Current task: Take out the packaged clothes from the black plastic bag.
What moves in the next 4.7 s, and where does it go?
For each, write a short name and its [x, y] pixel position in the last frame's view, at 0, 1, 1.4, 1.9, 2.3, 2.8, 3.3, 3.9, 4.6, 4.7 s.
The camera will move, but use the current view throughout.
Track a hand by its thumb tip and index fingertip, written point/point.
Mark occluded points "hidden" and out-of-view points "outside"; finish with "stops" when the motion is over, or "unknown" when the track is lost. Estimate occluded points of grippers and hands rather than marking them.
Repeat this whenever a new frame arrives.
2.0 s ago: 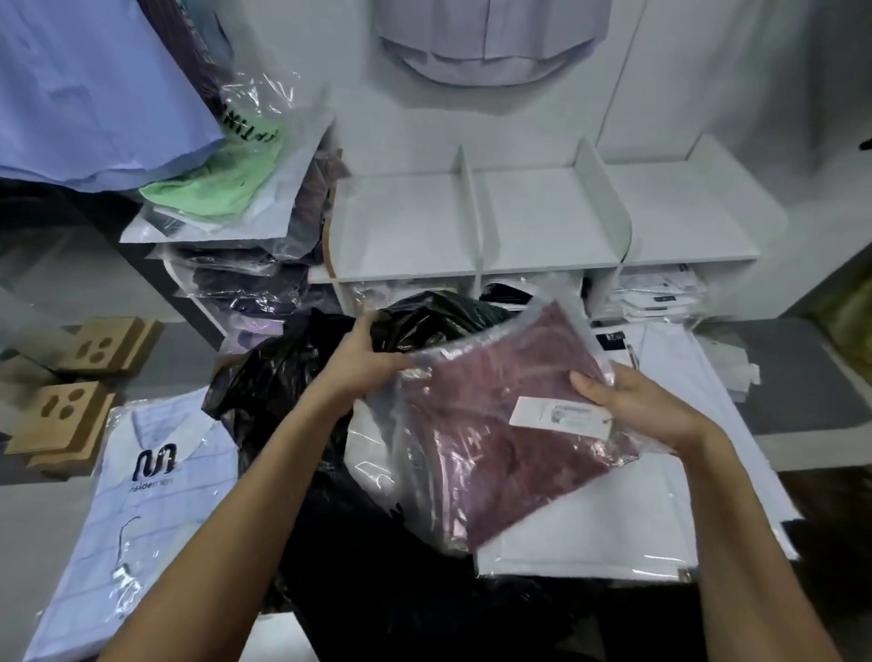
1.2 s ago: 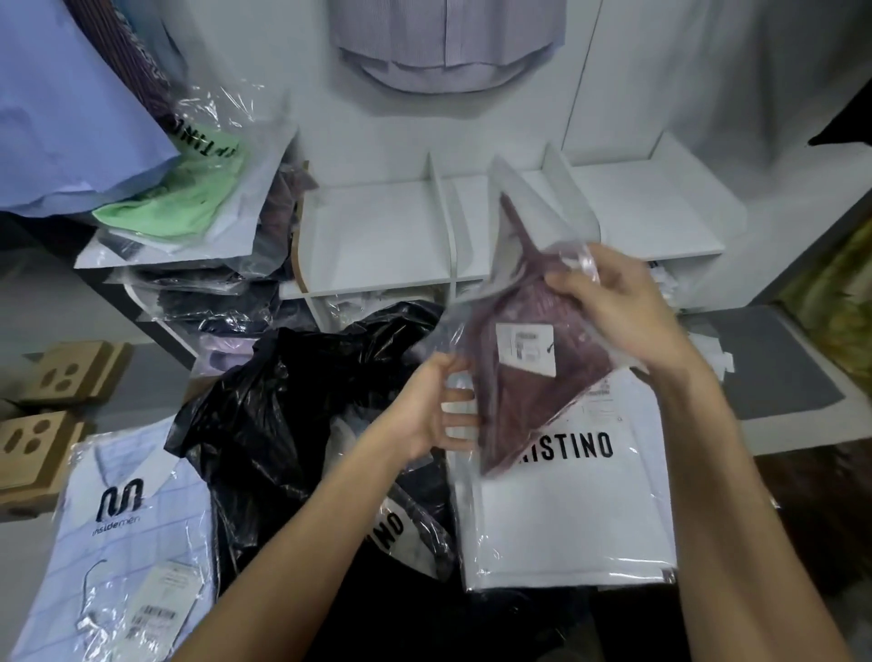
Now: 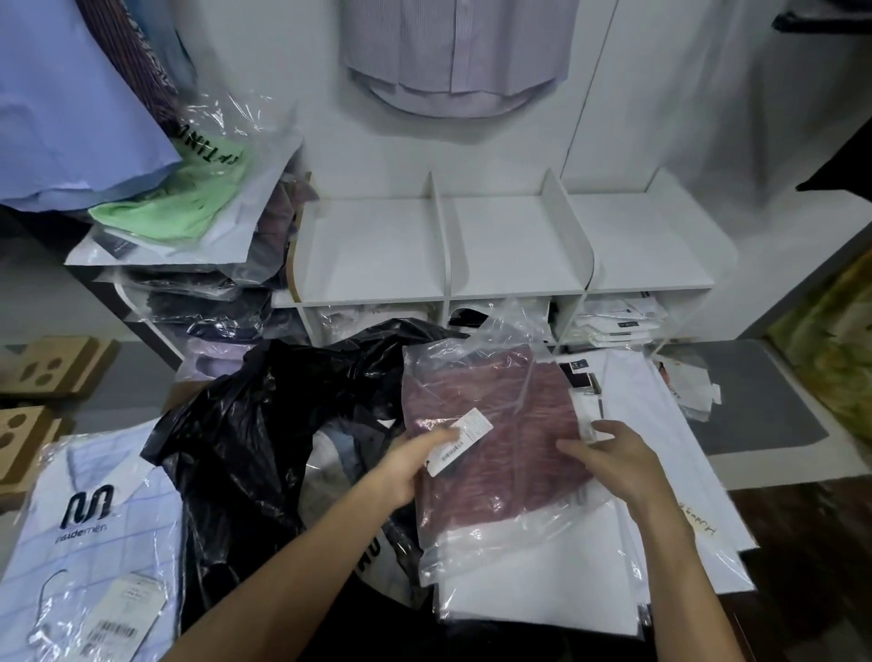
maroon shirt in clear packet: [497, 444] [269, 390] outside [85, 577] [76, 575] [68, 569] stops
white polo shirt in clear packet: [341, 491] [341, 491] [341, 491] [341, 491] [341, 491] [341, 491] [364, 539] [359, 534] [393, 498] [403, 484]
left hand: [463, 438]/[447, 430] [132, 351]/[143, 322] outside outside outside [263, 392]/[253, 360] [345, 420]/[345, 395] [356, 431]/[356, 416] [365, 419]/[359, 402] [363, 411]/[351, 396]
right hand: [554, 451]/[593, 427] [335, 394]/[333, 359] [61, 517]/[77, 469] [110, 541]/[166, 435] [84, 565]/[123, 457] [298, 412]/[305, 380] [312, 516]/[362, 493] [341, 483]/[348, 481] [387, 446]/[409, 449] [395, 428]/[408, 408]

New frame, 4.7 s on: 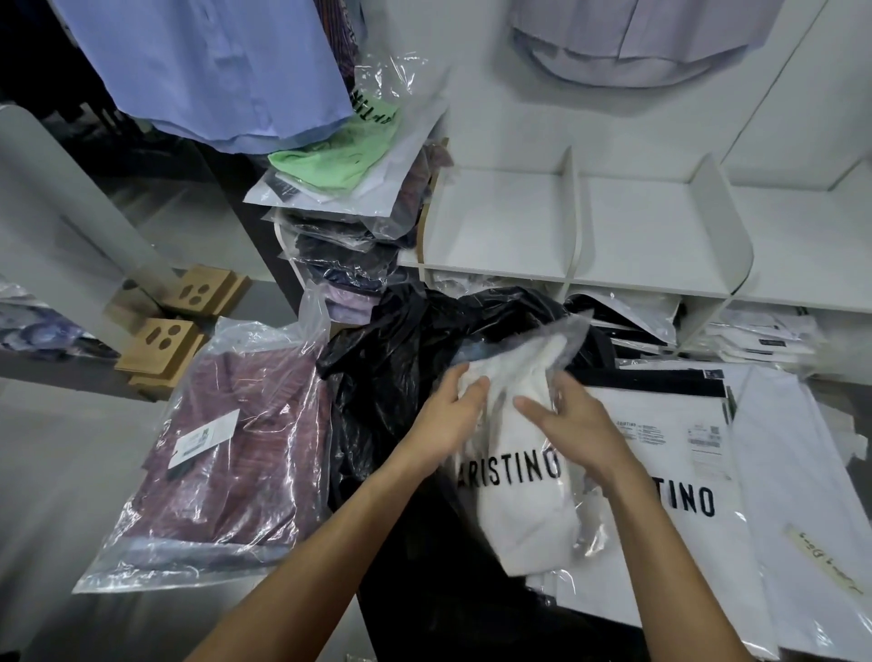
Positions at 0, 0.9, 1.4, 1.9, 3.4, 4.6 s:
white polo shirt in clear packet: [518, 450] [639, 383] [654, 368] [322, 341] [213, 438] [213, 438]
light blue polo shirt in clear packet: [484, 464] [484, 464] [484, 464] [484, 464] [472, 415] [544, 425]
left hand: [487, 374]/[472, 358] [560, 364]/[567, 332] [563, 324]/[561, 299] [220, 274]/[226, 260] [462, 358]/[473, 336] [500, 384]/[481, 379]
right hand: [517, 396]/[528, 380] [673, 386]/[689, 356] [684, 380]/[681, 348] [375, 358]/[393, 289] [477, 436]/[504, 416] [584, 401]/[579, 409]

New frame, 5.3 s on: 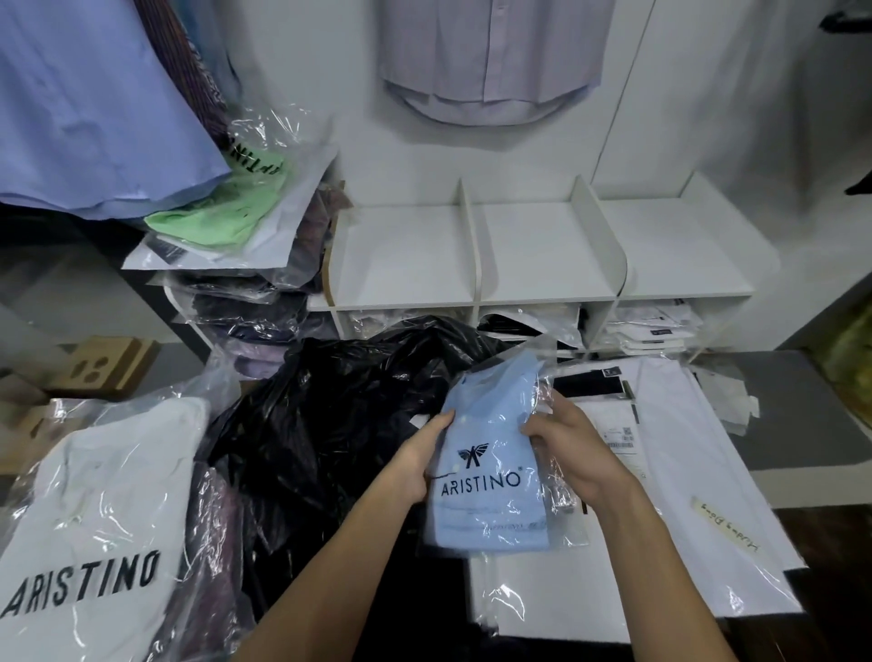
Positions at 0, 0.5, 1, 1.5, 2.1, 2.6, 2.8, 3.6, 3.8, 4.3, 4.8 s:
light blue polo shirt in clear packet: [488, 457] [452, 366] [85, 491] [53, 583] [57, 573] stops
dark navy polo shirt in clear packet: hidden hidden hidden [326, 479] [326, 479] [398, 427] [398, 416] [502, 442] [502, 398] [357, 276] [92, 486]
left hand: [466, 408]/[465, 427] [404, 378]/[404, 335] [48, 460]/[41, 419] [32, 535]/outside [262, 397]/[251, 368] [382, 427]/[376, 413] [380, 432]/[375, 420] [449, 399]/[445, 374] [435, 375]/[433, 348] [289, 268]/[265, 237] [7, 404]/outside
right hand: [526, 432]/[511, 397] [498, 373]/[515, 304] [162, 455]/[194, 364] [116, 537]/[166, 443] [371, 396]/[373, 390] [392, 434]/[391, 442] [399, 423]/[399, 417] [559, 403]/[573, 370] [548, 421]/[558, 377] [471, 393]/[464, 350] [218, 474]/[224, 427]

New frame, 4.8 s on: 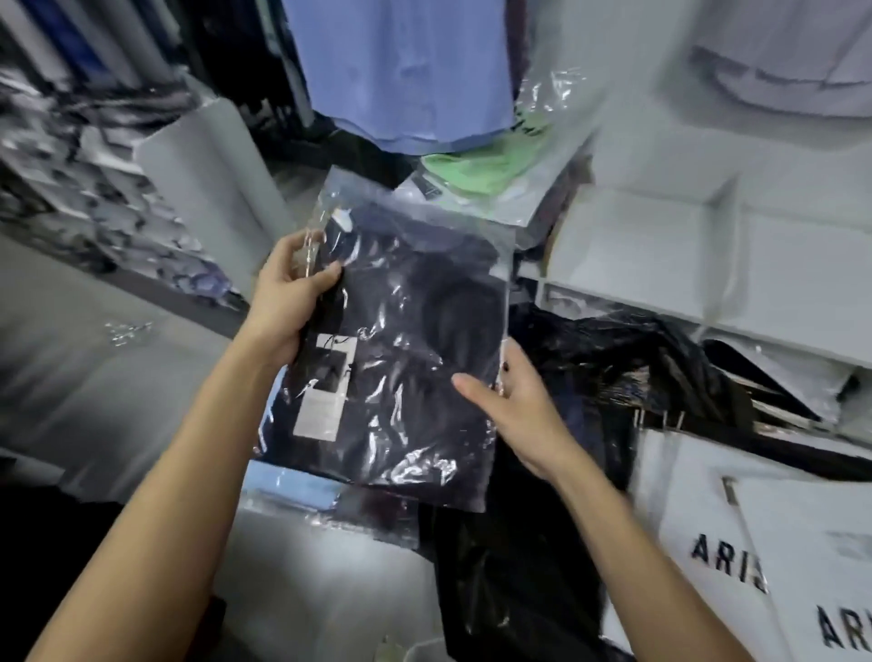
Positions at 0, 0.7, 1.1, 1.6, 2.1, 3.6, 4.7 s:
dark navy polo shirt in clear packet: [395, 355] [322, 419] [330, 414] [330, 417] [345, 416] [381, 430] [389, 430]
left hand: [335, 275]/[320, 245] [314, 336]/[286, 321] [401, 325]/[370, 312] [358, 348]/[317, 340] [337, 354]/[323, 367] [325, 352]/[353, 381] [405, 380]/[362, 322]
right hand: [449, 385]/[460, 349] [390, 400]/[415, 357] [551, 374]/[562, 361] [497, 381]/[505, 365] [380, 414]/[415, 396] [407, 399]/[462, 385] [488, 383]/[515, 366]

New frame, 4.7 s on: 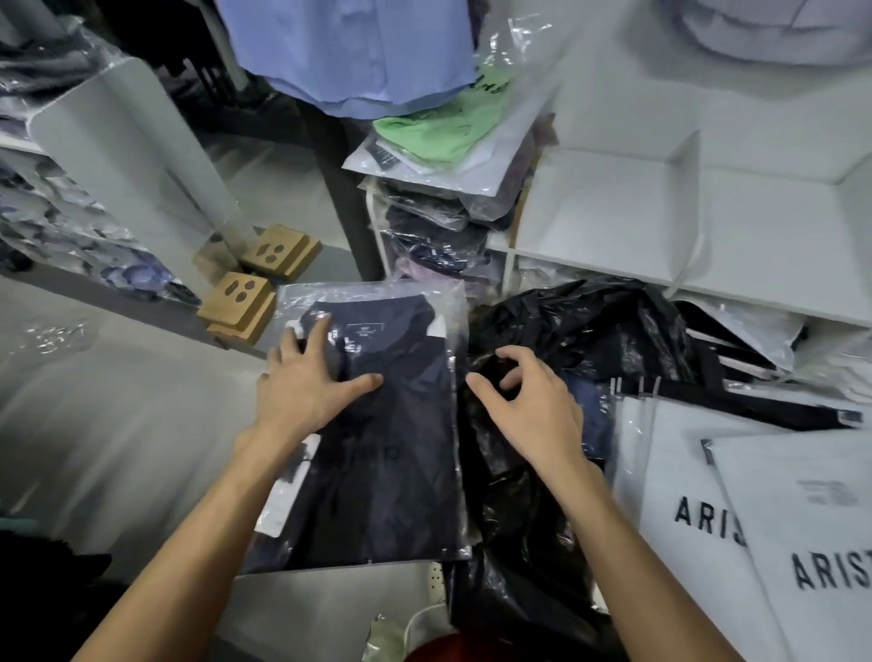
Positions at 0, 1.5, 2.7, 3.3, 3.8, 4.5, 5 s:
dark navy polo shirt in clear packet: [368, 430] [350, 404] [350, 404] [350, 404] [362, 550] [336, 537] [405, 540]
slate blue polo shirt in clear packet: [589, 416] [617, 364] [637, 362] [363, 423] [367, 419] [351, 414] [338, 397]
left hand: [381, 375]/[327, 315] [598, 390]/[586, 368] [589, 328]/[586, 299] [319, 386]/[283, 361] [345, 399]/[302, 376] [336, 386]/[313, 381] [517, 338]/[496, 293]
right hand: [471, 372]/[497, 350] [665, 421]/[676, 405] [673, 369]/[689, 332] [393, 405]/[418, 363] [418, 402]/[429, 403] [383, 405]/[418, 392] [549, 369]/[554, 366]

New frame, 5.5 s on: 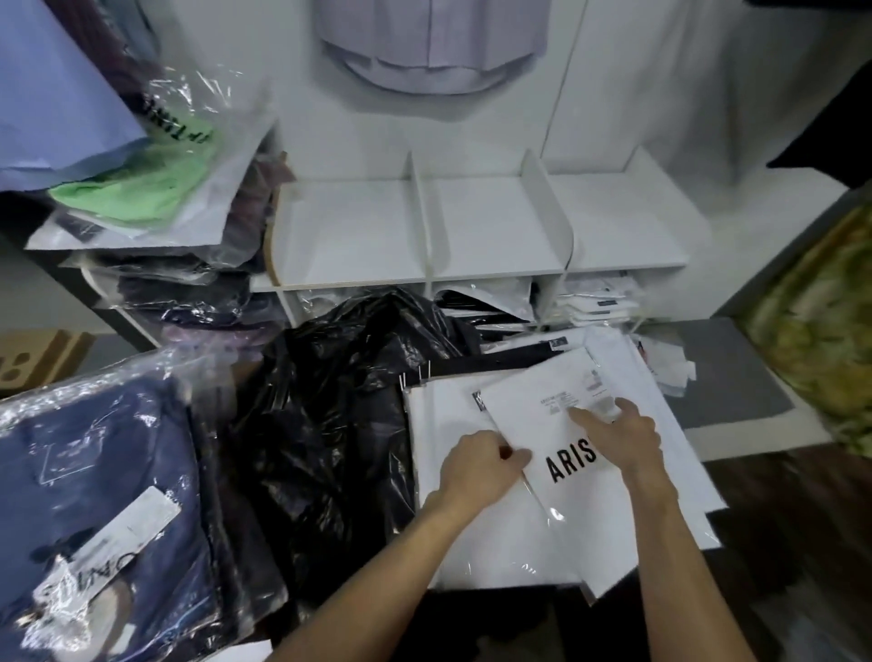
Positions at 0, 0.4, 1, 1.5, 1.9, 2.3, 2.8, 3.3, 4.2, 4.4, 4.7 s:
stack of white Aristino packets: [545, 471] [522, 465] [468, 477] [435, 469] [408, 476] stops
packaged white V-neck shirts: [654, 423] [654, 423] [654, 423] [654, 423] [654, 423] [654, 423] [618, 445] [671, 434] [717, 410] [698, 409] [695, 416]
bundle of white Aristino packets: hidden hidden [506, 480] [506, 480] [506, 480] [506, 480] [506, 480] [506, 480] [512, 478] [513, 476] [538, 474]
left hand: [522, 451]/[506, 477] [451, 419]/[443, 425] [426, 408]/[403, 438] [391, 384]/[360, 414] [398, 421]/[345, 425] [411, 453]/[355, 422] [494, 442]/[486, 425] [543, 440]/[564, 444] [522, 406]/[514, 362] [513, 404]/[521, 389] [517, 387]/[530, 370]
right hand: [568, 411]/[618, 406] [548, 410]/[569, 414] [487, 429]/[496, 431] [462, 424]/[463, 410] [436, 442]/[472, 412] [427, 440]/[467, 419] [567, 412]/[585, 396] [662, 414]/[669, 415] [570, 439]/[586, 402] stops

